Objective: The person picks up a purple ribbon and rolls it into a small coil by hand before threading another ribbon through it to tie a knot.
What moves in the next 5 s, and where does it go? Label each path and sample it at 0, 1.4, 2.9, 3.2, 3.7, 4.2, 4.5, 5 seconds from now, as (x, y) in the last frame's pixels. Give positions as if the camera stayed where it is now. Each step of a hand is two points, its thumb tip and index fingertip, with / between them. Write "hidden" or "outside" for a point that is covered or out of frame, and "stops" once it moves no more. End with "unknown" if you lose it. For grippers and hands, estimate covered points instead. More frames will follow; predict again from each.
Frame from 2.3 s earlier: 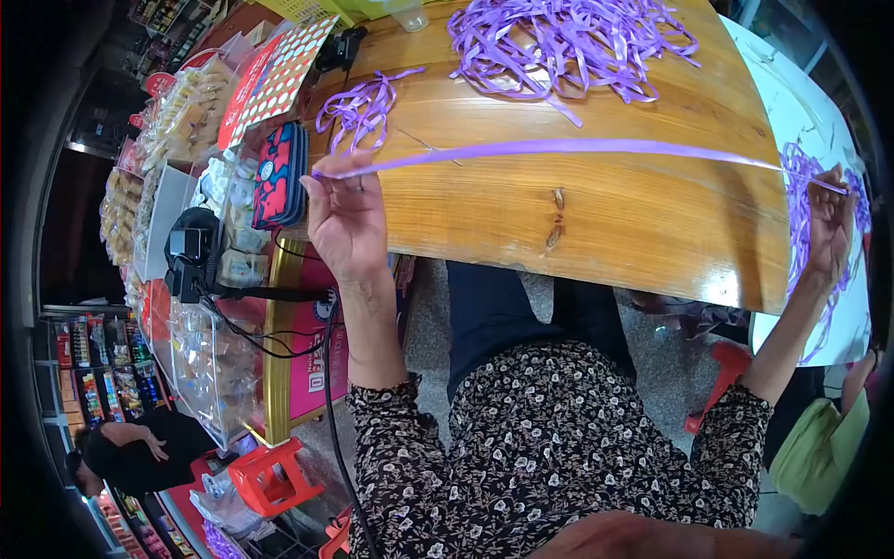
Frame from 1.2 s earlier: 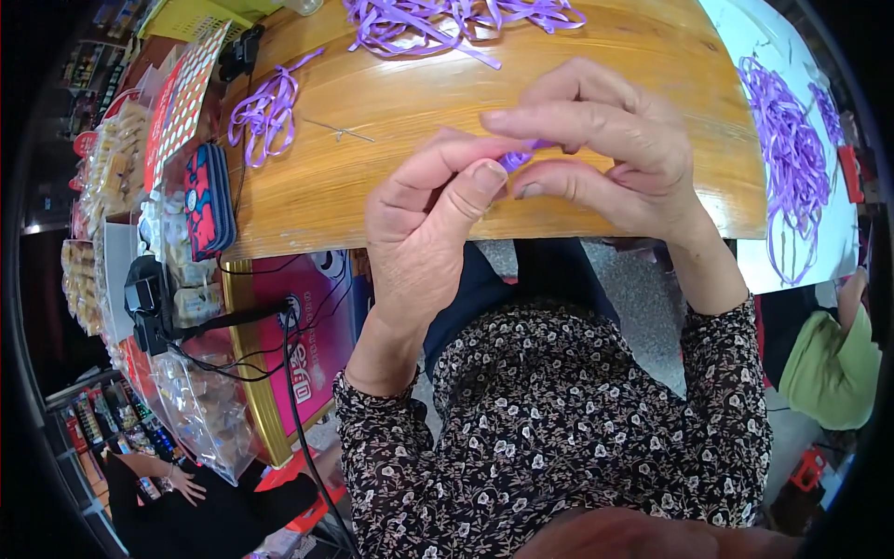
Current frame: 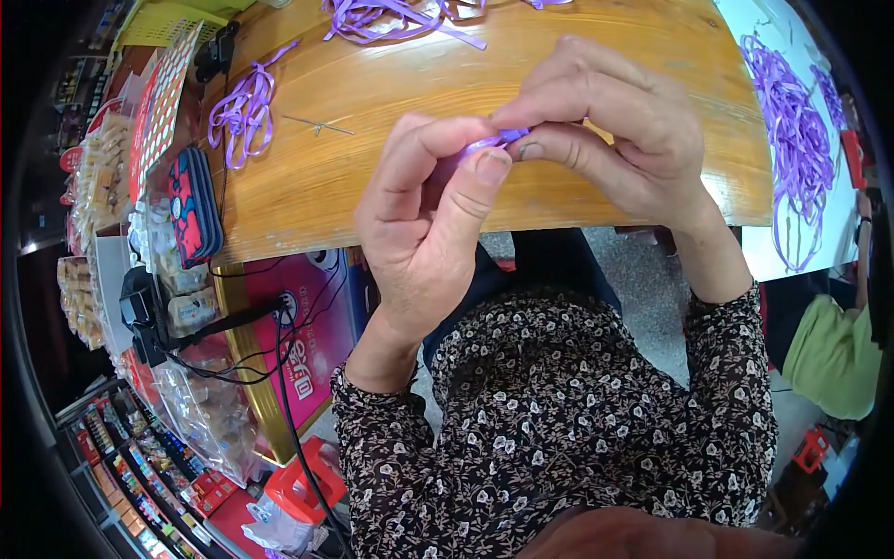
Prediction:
purple satin ribbon: (500, 140) (489, 109) (499, 133) (503, 135) (504, 140) (510, 148) (512, 148) (506, 139)
left hand: (499, 154)/(495, 144) (468, 126)/(487, 108) (495, 150)/(486, 129) (495, 153)/(485, 135) (496, 156)/(486, 142) (494, 162)/(488, 149) (501, 163)/(491, 151) (488, 154)/(477, 142)
right hand: (528, 151)/(513, 115) (520, 133)/(497, 90) (530, 129)/(521, 107) (527, 140)/(518, 120) (523, 146)/(518, 120) (525, 159)/(525, 127) (527, 155)/(526, 132) (524, 145)/(512, 127)

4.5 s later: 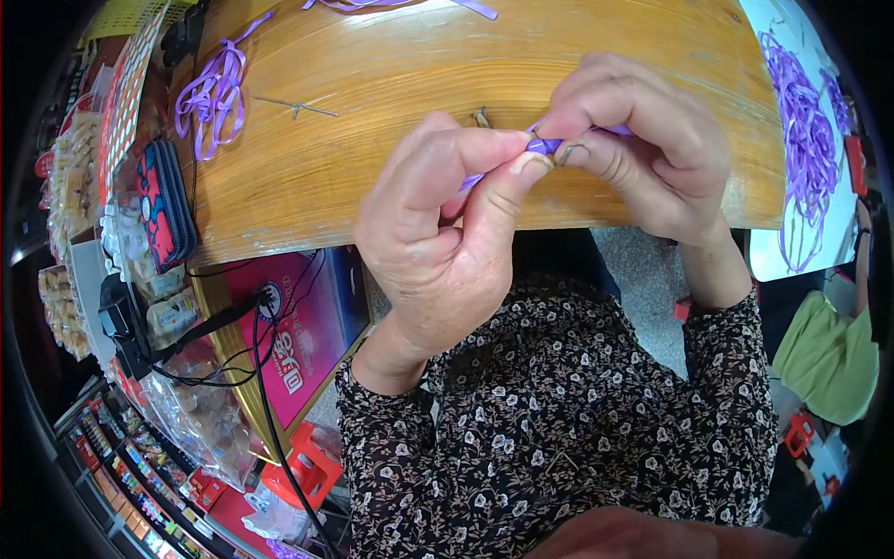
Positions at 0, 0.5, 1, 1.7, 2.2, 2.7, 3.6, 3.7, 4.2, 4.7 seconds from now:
purple satin ribbon: (542, 145) (532, 133) (511, 112) (505, 141) (517, 159) (501, 112) (499, 125) (491, 129) (502, 136) (501, 144)
left hand: (525, 161)/(516, 148) (507, 148)/(496, 135) (494, 133)/(487, 117) (491, 156)/(479, 143) (492, 171)/(498, 156) (485, 134)/(479, 110) (485, 152)/(480, 121) (482, 154)/(477, 123) (487, 155)/(486, 134) (491, 159)/(495, 148)
right hand: (561, 156)/(562, 128) (556, 142)/(540, 119) (542, 133)/(519, 84) (529, 147)/(529, 123) (532, 164)/(531, 157) (540, 155)/(528, 139) (527, 134)/(529, 131) (525, 135)/(513, 115) (527, 146)/(506, 109) (543, 151)/(522, 110)

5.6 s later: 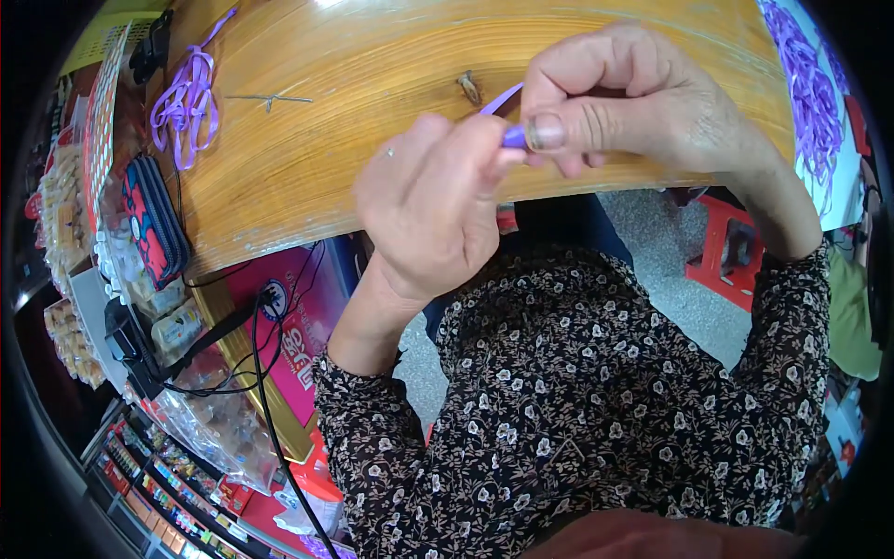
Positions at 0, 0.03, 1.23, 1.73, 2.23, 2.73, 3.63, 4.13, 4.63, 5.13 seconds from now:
purple satin ribbon: (513, 136) (506, 127) (727, 57) hidden hidden hidden hidden hidden hidden hidden
purple satin ribbon: hidden hidden hidden hidden hidden hidden hidden outside (545, 14) outside
left hand: (511, 148)/(503, 124) (508, 140)/(498, 117) outside/(397, 51) outside outside outside outside outside outside outside
right hand: (539, 150)/(550, 161) (535, 141)/(542, 151) (800, 42)/(783, 52) unknown

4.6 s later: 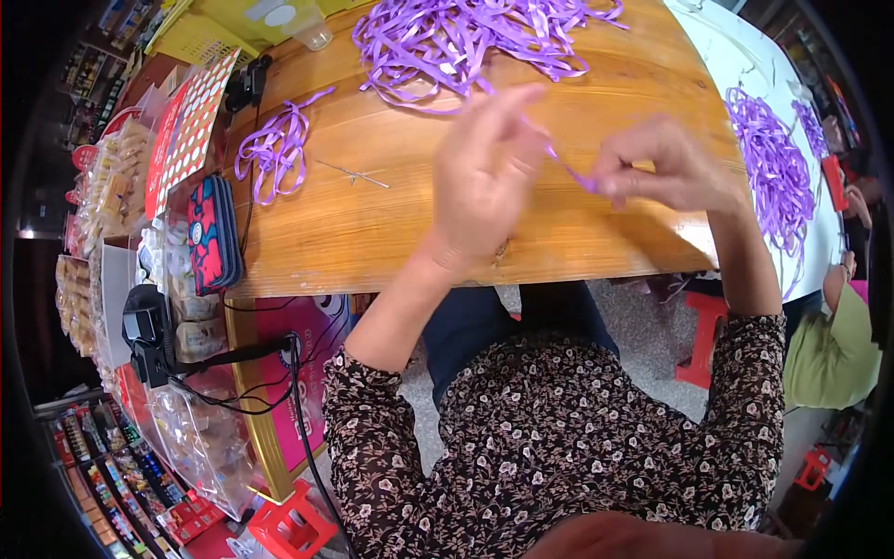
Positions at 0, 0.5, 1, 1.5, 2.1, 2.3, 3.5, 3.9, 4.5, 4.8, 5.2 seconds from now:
purple satin ribbon: (552, 154) (581, 101) (526, 99) (495, 117) (489, 113) (489, 112) (498, 113) (494, 121) (489, 125) (491, 125) (505, 125)
left hand: (541, 126)/(538, 105) (532, 132)/(532, 120) (428, 117)/(420, 99) (605, 100)/(612, 111) (591, 119)/(588, 116) (597, 119)/(591, 115) (592, 120)/(593, 115) (587, 114)/(589, 114) (581, 116)/(582, 118) (588, 121)/(590, 123) (602, 115)/(603, 108)
right hand: (610, 174)/(609, 181) (820, 96)/(816, 112) (689, 104)/(676, 99) (639, 104)/(618, 79) (636, 109)/(629, 83) (628, 118)/(624, 96) (637, 119)/(632, 104) (636, 115)/(624, 108) (622, 129)/(617, 104) (622, 130)/(619, 115) (653, 136)/(634, 120)

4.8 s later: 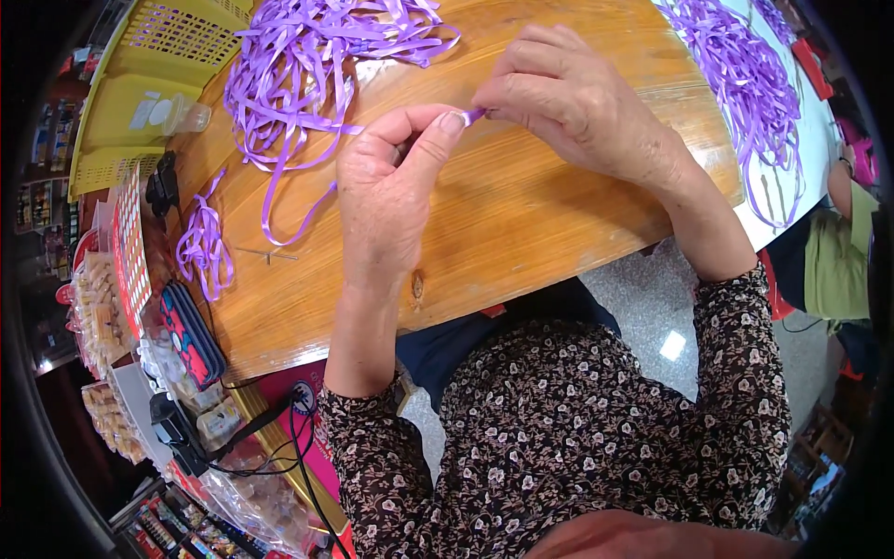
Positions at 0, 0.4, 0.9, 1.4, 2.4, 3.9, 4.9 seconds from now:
purple satin ribbon: (332, 187) (329, 197) (349, 221) (359, 211) (337, 233) (337, 220) (341, 220)
left hand: (450, 119)/(458, 117) (453, 112)/(456, 99) (463, 108)/(452, 91) (463, 115)/(458, 96) (471, 136)/(475, 129) (441, 128)/(446, 111) (455, 134)/(453, 114)
right hand: (504, 107)/(490, 92) (534, 113)/(498, 102) (498, 108)/(462, 80) (508, 102)/(472, 62) (517, 131)/(506, 115) (476, 101)/(463, 98) (491, 101)/(483, 99)

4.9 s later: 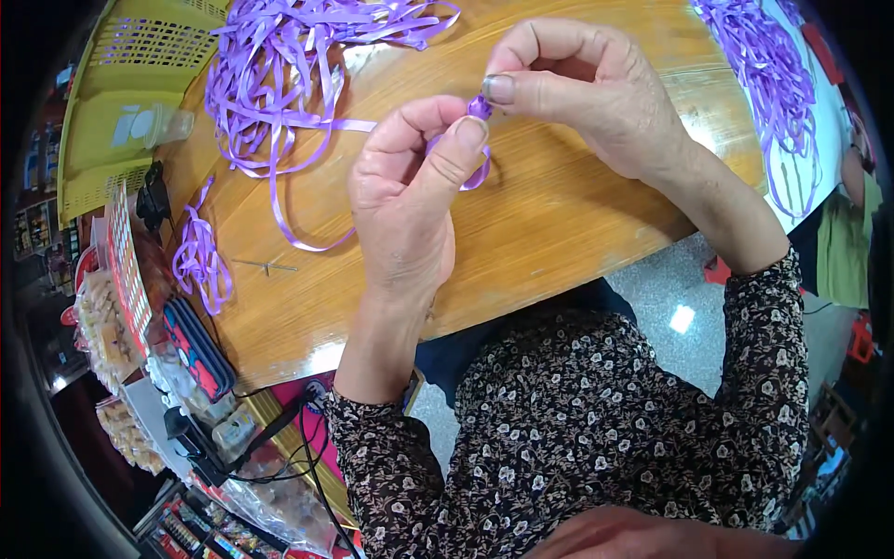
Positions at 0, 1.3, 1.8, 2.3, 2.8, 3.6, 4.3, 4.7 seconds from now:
purple satin ribbon: (339, 240) (336, 239) (338, 238) (317, 252) (326, 247) (323, 148) (415, 120) (309, 146)
left hand: (469, 130)/(464, 105) (455, 124)/(466, 112) (473, 125)/(477, 122) (426, 120)/(434, 105) (461, 124)/(465, 117) (92, 274)/(84, 235) (297, 137)/(242, 116) (429, 88)/(429, 82)
right hand: (512, 90)/(501, 87) (552, 107)/(517, 61) (555, 119)/(518, 88) (516, 82)/(480, 24) (535, 119)/(511, 82) (535, 65)/(508, 61) (519, 93)/(496, 90) (539, 55)/(515, 41)

